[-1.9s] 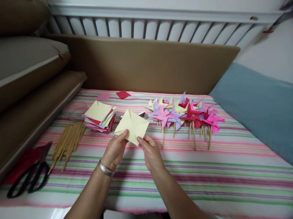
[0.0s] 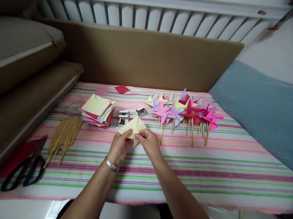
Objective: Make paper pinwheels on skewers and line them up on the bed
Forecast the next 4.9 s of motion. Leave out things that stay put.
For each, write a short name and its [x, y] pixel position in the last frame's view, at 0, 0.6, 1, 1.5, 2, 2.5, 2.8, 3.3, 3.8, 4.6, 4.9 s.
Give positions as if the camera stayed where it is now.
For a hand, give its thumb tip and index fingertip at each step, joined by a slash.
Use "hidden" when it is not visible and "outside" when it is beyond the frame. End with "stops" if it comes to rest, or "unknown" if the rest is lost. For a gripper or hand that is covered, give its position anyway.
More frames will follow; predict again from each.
pale yellow pinwheel paper: [134, 130] [134, 134] [136, 139] [136, 136] [121, 130] [123, 130] [129, 132] [131, 134] [132, 135] [138, 143] [142, 135]
left hand: [134, 129]/[133, 128] [135, 134]/[132, 127] [137, 139]/[135, 131] [137, 135]/[134, 129] [122, 128]/[120, 123] [124, 130]/[122, 123] [132, 133]/[129, 127] [135, 135]/[132, 129] [136, 137]/[133, 129] [137, 143]/[135, 127] [139, 135]/[138, 130]
right hand: [136, 134]/[138, 136] [142, 131]/[146, 121] [138, 137]/[139, 125] [138, 133]/[140, 124] [136, 139]/[130, 136] [134, 140]/[129, 141] [134, 138]/[132, 140] [135, 136]/[135, 138] [136, 137]/[136, 135] [140, 143]/[137, 126] [144, 132]/[147, 122]

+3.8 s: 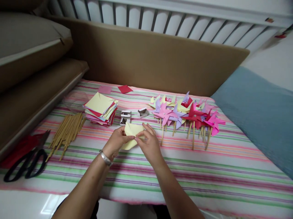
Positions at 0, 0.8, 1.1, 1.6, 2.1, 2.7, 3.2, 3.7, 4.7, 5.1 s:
pale yellow pinwheel paper: [134, 135] [139, 143] [143, 135] [141, 136] [124, 128] [125, 129] [132, 133] [133, 135] [138, 144] [142, 135]
left hand: [137, 137]/[135, 129] [138, 143]/[137, 126] [140, 135]/[140, 130] [141, 135]/[143, 134] [125, 126]/[124, 124] [126, 127]/[125, 126] [136, 133]/[135, 131] [137, 135]/[136, 133] [138, 146]/[140, 142] [141, 134]/[138, 127]
right hand: [137, 137]/[137, 135] [141, 143]/[139, 126] [145, 132]/[149, 122] [142, 134]/[144, 124] [138, 138]/[134, 131] [138, 139]/[132, 139] [137, 136]/[136, 138] [137, 137]/[137, 138] [141, 145]/[134, 133] [144, 133]/[147, 123]

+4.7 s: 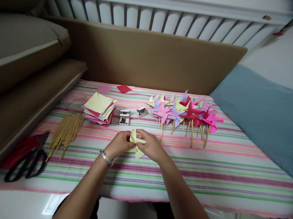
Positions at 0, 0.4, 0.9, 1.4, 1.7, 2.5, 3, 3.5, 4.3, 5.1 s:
pale yellow pinwheel paper: [137, 143] [140, 134] [136, 133] [122, 127] [124, 128] [128, 132] [131, 134] [132, 135] [89, 116] [93, 116]
left hand: [137, 144]/[139, 141] [139, 132]/[137, 126] [138, 132]/[138, 131] [123, 125]/[124, 123] [126, 127]/[125, 125] [131, 131]/[129, 129] [136, 135]/[135, 132] [137, 135]/[137, 134] [92, 116]/[90, 114] [93, 117]/[95, 114]
right hand: [140, 144]/[133, 132] [143, 132]/[146, 122] [138, 131]/[142, 122] [136, 140]/[130, 134] [137, 137]/[133, 137] [137, 136]/[133, 136] [137, 135]/[135, 136] [137, 135]/[136, 137] [132, 123]/[128, 123] [119, 121]/[122, 119]

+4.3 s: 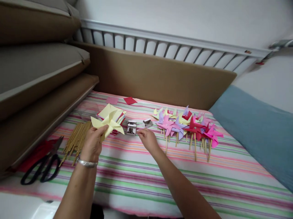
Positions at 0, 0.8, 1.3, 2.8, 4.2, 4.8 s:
pale yellow pinwheel paper: [108, 124] [111, 125] [118, 126] [140, 137] [143, 142] [143, 142]
left hand: [111, 125]/[108, 122] [111, 126]/[112, 123] [119, 127]/[118, 123] [141, 137]/[140, 135] [146, 141]/[146, 137] [147, 142]/[146, 139]
right hand: [140, 133]/[136, 133] [127, 130]/[129, 129] [131, 127]/[132, 129] [151, 142]/[149, 142] [148, 143]/[147, 144] [148, 142]/[148, 143]

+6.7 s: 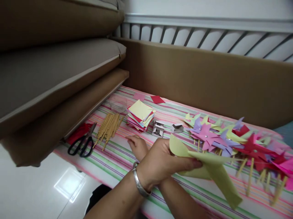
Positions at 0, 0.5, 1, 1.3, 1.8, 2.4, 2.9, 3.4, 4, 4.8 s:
pale yellow pinwheel paper: [205, 163] [191, 155] [168, 137] [155, 124] [175, 153] [194, 163] [195, 162] [195, 162] [194, 161] [188, 156]
wooden skewer: hidden hidden hidden [172, 171] [172, 171] [171, 164] [171, 157] [171, 157] [170, 157] [166, 159]
left hand: [206, 165]/[201, 157] [191, 156]/[187, 147] [167, 137]/[166, 131] [156, 127]/[154, 118] [181, 152]/[177, 149] [190, 159]/[193, 159] [191, 156]/[196, 157] [192, 156]/[194, 156] [191, 155]/[193, 156] [180, 151]/[181, 152]

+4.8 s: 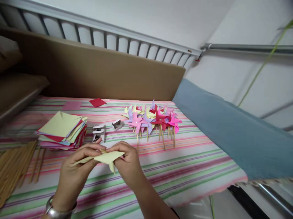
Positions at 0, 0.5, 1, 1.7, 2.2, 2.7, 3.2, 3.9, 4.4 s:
pale yellow pinwheel paper: [105, 158] [105, 157] [103, 156] [104, 154] [101, 149] [111, 158] [117, 215] [142, 162] [143, 127]
wooden skewer: [112, 163] [109, 166] [108, 166] [108, 165] [107, 158] [116, 162] [122, 174] [139, 160] [139, 135]
left hand: [100, 156]/[100, 157] [101, 156]/[99, 157] [101, 154]/[99, 156] [100, 154]/[98, 155] [98, 148]/[95, 148] [112, 160]/[106, 152] outside/[108, 193] outside/[72, 207] outside
right hand: [110, 154]/[105, 153] [110, 153]/[105, 152] [109, 154]/[104, 154] [108, 153]/[104, 152] [108, 154]/[104, 149] [127, 184]/[124, 181] outside/[133, 213] [147, 191]/[147, 192] [143, 144]/[144, 141]

